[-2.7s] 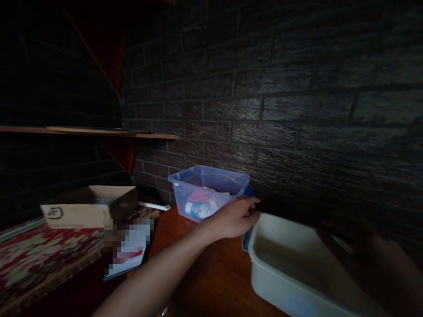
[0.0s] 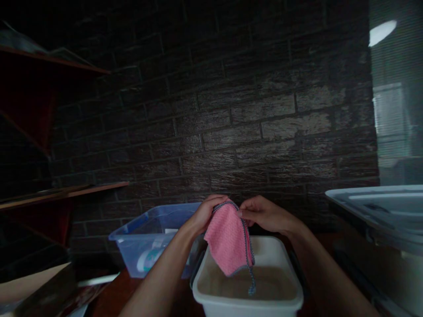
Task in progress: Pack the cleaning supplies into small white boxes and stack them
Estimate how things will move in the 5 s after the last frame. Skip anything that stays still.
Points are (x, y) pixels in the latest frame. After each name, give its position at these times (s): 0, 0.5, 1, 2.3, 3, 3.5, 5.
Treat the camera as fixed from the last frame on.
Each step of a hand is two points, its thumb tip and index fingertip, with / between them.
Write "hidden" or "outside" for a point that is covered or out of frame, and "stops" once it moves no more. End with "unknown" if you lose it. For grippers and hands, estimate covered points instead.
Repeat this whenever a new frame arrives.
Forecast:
pink cleaning cloth with grey trim: (229, 238) (236, 235) (234, 229) (239, 217) stops
left hand: (228, 200)/(229, 206) (229, 213)/(228, 222) (216, 206)/(219, 204) (200, 184)/(202, 194) (195, 183)/(200, 191) (197, 183)/(202, 191) (193, 182)/(197, 195)
right hand: (237, 213)/(241, 223) (236, 213)/(241, 220) (249, 194)/(252, 205) (270, 173)/(269, 181) (271, 174)/(271, 187) stops

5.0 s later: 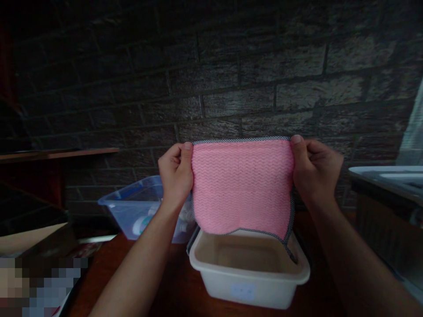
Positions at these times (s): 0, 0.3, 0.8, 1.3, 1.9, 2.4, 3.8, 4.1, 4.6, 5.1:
pink cleaning cloth with grey trim: (243, 187) (243, 186) (246, 183) (251, 185) (246, 184) (249, 193) (244, 196) (247, 189) (247, 188) (244, 189)
left hand: (190, 144)/(195, 161) (190, 144)/(194, 162) (196, 145)/(200, 161) (200, 146)/(203, 163) (203, 157)/(204, 161) (213, 168)/(212, 167) (204, 150)/(211, 152) (203, 150)/(212, 159) (204, 149)/(201, 170) (203, 149)/(199, 170)
right hand: (295, 139)/(290, 156) (296, 140)/(292, 157) (301, 136)/(299, 159) (304, 139)/(305, 163) (294, 137)/(296, 161) (275, 146)/(276, 165) (276, 147)/(272, 159) (285, 146)/(281, 157) (289, 143)/(283, 148) (288, 151)/(282, 154)

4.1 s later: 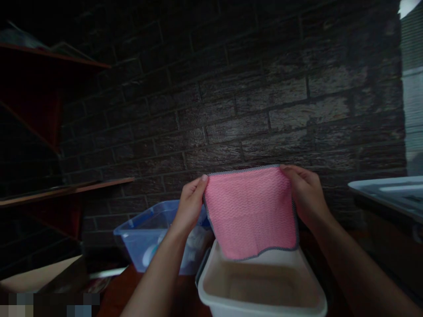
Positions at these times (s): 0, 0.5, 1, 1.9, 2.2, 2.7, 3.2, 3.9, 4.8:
pink cleaning cloth with grey trim: (251, 212) (251, 211) (248, 212) (265, 245) (238, 234) (225, 222) (235, 215) (241, 197) (240, 202)
left hand: (207, 178)/(217, 184) (209, 177)/(207, 196) (207, 177)/(205, 196) (239, 198)/(239, 199) (231, 191)/(231, 199) (205, 175)/(205, 179) (205, 177)/(206, 186) (206, 187)/(204, 178) (206, 181)/(207, 187)
right hand: (281, 168)/(279, 177) (284, 165)/(280, 169) (284, 172)/(280, 175) (251, 191)/(252, 204) (247, 198)/(243, 200) (257, 193)/(252, 193) (253, 188)/(263, 174) (269, 176)/(270, 177) (269, 176)/(278, 190)

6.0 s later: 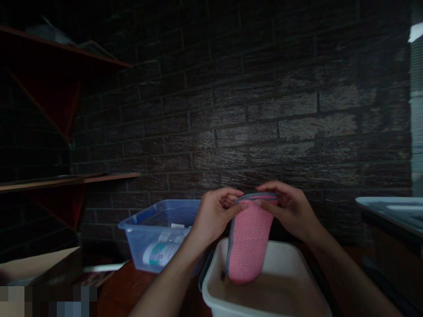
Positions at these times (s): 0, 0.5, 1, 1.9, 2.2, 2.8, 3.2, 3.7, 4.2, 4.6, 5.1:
pink cleaning cloth with grey trim: (249, 238) (253, 250) (251, 243) (265, 241) (270, 221) (276, 230) (282, 221) (282, 217) (283, 220) (292, 219) (290, 218)
left hand: (249, 206)/(244, 196) (254, 207)/(251, 200) (243, 195)/(244, 197) (259, 208)/(256, 204) (261, 217)/(252, 222) (266, 211)/(258, 226) (257, 239)/(255, 235) (253, 228)/(247, 235) (256, 230)/(250, 240) (258, 241)/(258, 232) (269, 243)/(265, 224)
right hand: (259, 202)/(258, 192) (259, 199)/(258, 203) (261, 198)/(258, 201) (268, 191)/(264, 193) (281, 179)/(278, 183) (295, 175)/(296, 182) (304, 171)/(305, 176) (309, 171)/(311, 177) (309, 174)/(306, 178) (306, 172)/(309, 176) (297, 173)/(297, 178)

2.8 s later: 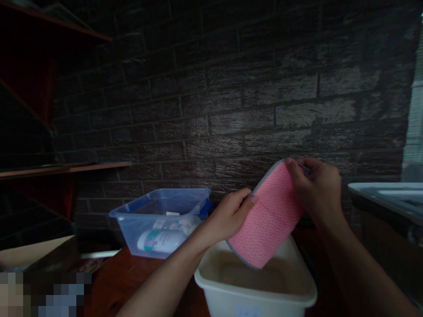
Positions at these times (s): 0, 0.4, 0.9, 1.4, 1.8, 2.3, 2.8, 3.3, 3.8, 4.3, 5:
pink cleaning cloth with grey trim: (268, 216) (273, 207) (274, 203) (274, 206) (284, 205) (282, 205) (262, 230) (239, 227) (262, 236) (247, 220) (258, 233)
left hand: (258, 198)/(250, 212) (248, 225)/(246, 222) (244, 214)/(238, 221) (247, 216)/(241, 226) (249, 227)/(250, 219) (261, 228)/(257, 211) (282, 241)/(266, 207) (242, 185)/(242, 196) (251, 189)/(249, 191) (231, 175)/(236, 180) (239, 180)/(241, 178)
right hand: (289, 161)/(290, 168) (299, 158)/(299, 163) (304, 157)/(305, 164) (303, 160)/(300, 165) (300, 158)/(303, 163) (291, 159)/(291, 165) (273, 183)/(264, 186) (259, 192)/(265, 205) (255, 197)/(265, 209) (254, 192)/(260, 192) (255, 189)/(254, 193)

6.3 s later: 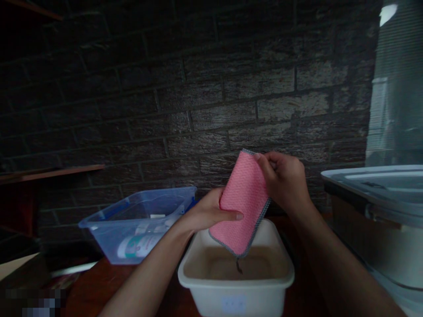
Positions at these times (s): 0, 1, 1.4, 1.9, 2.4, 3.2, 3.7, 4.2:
pink cleaning cloth with grey trim: (243, 203) (247, 177) (242, 179) (234, 177) (227, 177) (234, 220) (237, 243) (240, 259)
left hand: (244, 217)/(246, 199) (215, 181)/(219, 182) (205, 173)/(212, 182) (188, 168)/(194, 173) (176, 166)/(182, 176) (206, 196)/(204, 207) (217, 214)/(214, 223) (219, 232)/(218, 237)
right hand: (257, 156)/(259, 171) (283, 146)/(282, 161) (273, 148)/(276, 170) (276, 157)/(273, 166) (277, 154)/(277, 172) (267, 185)/(267, 195) (263, 209)/(265, 218) (258, 223)/(259, 226)

